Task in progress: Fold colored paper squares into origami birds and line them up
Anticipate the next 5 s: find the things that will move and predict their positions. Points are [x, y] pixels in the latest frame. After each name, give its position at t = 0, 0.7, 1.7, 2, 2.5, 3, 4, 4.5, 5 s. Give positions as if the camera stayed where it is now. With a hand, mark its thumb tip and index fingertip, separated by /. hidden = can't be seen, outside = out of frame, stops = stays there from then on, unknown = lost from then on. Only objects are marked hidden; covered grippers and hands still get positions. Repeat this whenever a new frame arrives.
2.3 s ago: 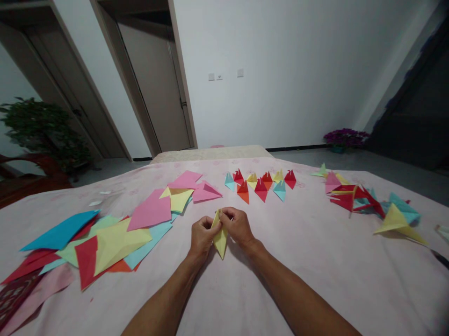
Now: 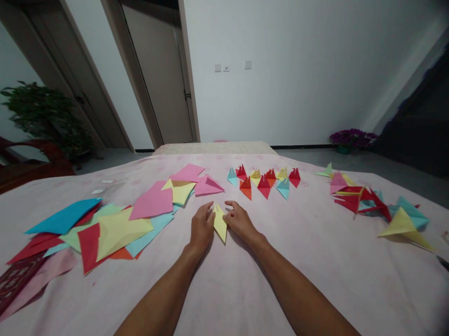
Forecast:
yellow origami bird: [220, 223] [222, 228] [220, 226] [220, 226] [220, 224] [220, 226] [220, 228] [221, 227] [222, 209]
left hand: [215, 213]/[214, 202] [225, 226]/[223, 209] [215, 228]/[220, 222] [216, 225]/[218, 222] [212, 219]/[211, 223] [213, 221]/[219, 211] [219, 217]/[227, 213] [214, 225]/[213, 218] [215, 212]/[212, 212]

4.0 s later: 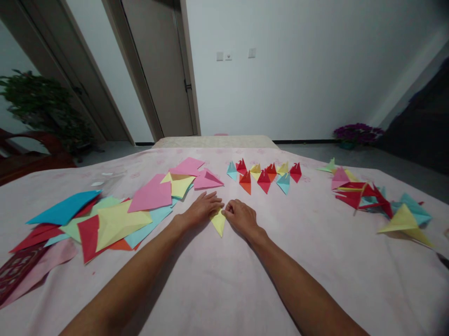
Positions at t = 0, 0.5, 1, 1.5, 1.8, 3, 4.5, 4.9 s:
yellow origami bird: [218, 221] [219, 220] [220, 203] [221, 215] [221, 218] [219, 213] stops
left hand: [218, 211]/[225, 207] [212, 219]/[211, 212] [214, 205]/[210, 205] [218, 214]/[217, 215] [217, 224]/[218, 220] [214, 218]/[216, 211] [216, 223]/[222, 209] [198, 211]/[206, 206]
right hand: [225, 211]/[228, 212] [235, 200]/[233, 202] [225, 209]/[226, 201] [226, 213]/[223, 216] [228, 220]/[224, 220] [225, 213]/[229, 212] [226, 214]/[225, 209] [237, 206]/[231, 203]

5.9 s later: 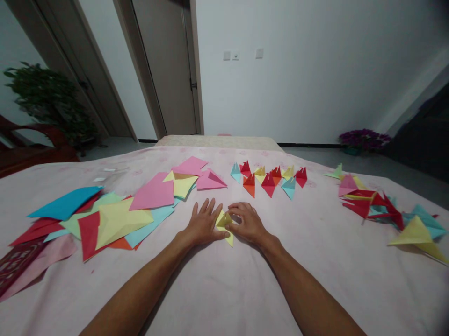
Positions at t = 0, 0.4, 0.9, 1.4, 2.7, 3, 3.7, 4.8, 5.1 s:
yellow origami bird: [224, 225] [226, 216] [228, 215] [228, 216] [228, 216] [227, 218] [223, 221] [226, 219] [227, 220]
left hand: [229, 236]/[223, 206] [226, 222]/[220, 200] [225, 219]/[224, 204] [224, 217]/[226, 208] [223, 213]/[227, 211] [223, 211]/[225, 214] [212, 214]/[216, 212] [222, 212]/[223, 214] [224, 210]/[224, 212]
right hand: [228, 226]/[227, 216] [233, 213]/[230, 213] [232, 214]/[232, 212] [232, 209]/[232, 212] [230, 206]/[228, 209] [236, 200]/[230, 200] [233, 211]/[227, 206] [230, 210]/[229, 212] [230, 208]/[230, 214]

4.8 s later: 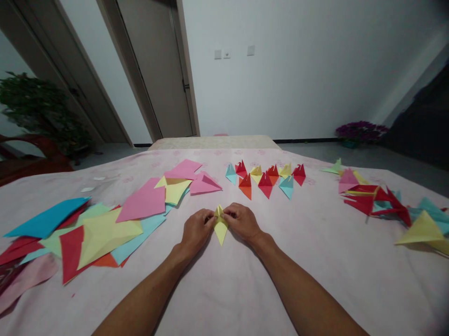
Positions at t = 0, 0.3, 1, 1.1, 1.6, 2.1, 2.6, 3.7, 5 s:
left hand: [215, 218]/[217, 220] [217, 216]/[218, 218] [217, 211]/[217, 216] [218, 211]/[217, 217] [217, 209]/[218, 209] [217, 211]/[217, 212] [218, 211]/[217, 213] [217, 217]/[217, 216] [225, 227]/[217, 201]
right hand: [224, 215]/[223, 218] [224, 213]/[224, 219] [222, 217]/[222, 219] [223, 216]/[222, 219] [222, 216]/[219, 219] [221, 216]/[218, 219] [218, 215]/[222, 220] [227, 212]/[227, 215] [223, 207]/[223, 207]

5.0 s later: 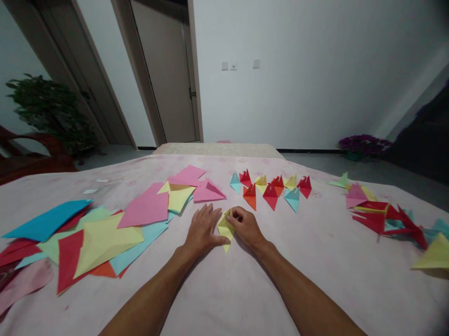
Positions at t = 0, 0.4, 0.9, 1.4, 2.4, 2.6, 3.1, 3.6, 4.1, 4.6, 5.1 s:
left hand: [228, 240]/[221, 211] [223, 221]/[223, 221] [228, 229]/[222, 226] [227, 223]/[220, 220] [221, 220]/[221, 215] [223, 227]/[225, 216] [228, 236]/[225, 211] [228, 235]/[225, 211] [221, 216]/[219, 212] [222, 219]/[219, 222] [225, 222]/[221, 223]
right hand: [227, 217]/[227, 218] [228, 219]/[225, 219] [231, 213]/[227, 207] [231, 216]/[224, 209] [231, 219]/[229, 221] [231, 220]/[229, 221] [231, 220]/[228, 217] [229, 218]/[227, 218] [227, 216]/[226, 219] [230, 218]/[228, 219] [232, 210]/[227, 204]

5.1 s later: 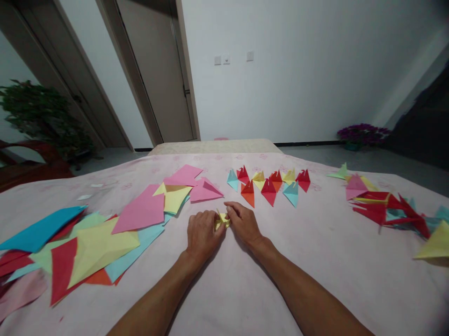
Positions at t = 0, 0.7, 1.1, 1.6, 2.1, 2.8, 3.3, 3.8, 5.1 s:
left hand: [222, 221]/[218, 222] [220, 219]/[219, 220] [218, 217]/[217, 214] [219, 213]/[219, 216] [220, 214]/[219, 216] [218, 212]/[219, 214] [220, 214]/[219, 217] [220, 214]/[220, 217] [218, 217]/[218, 218]
right hand: [229, 209]/[224, 203] [228, 218]/[227, 219] [225, 213]/[224, 213] [224, 213]/[224, 215] stops

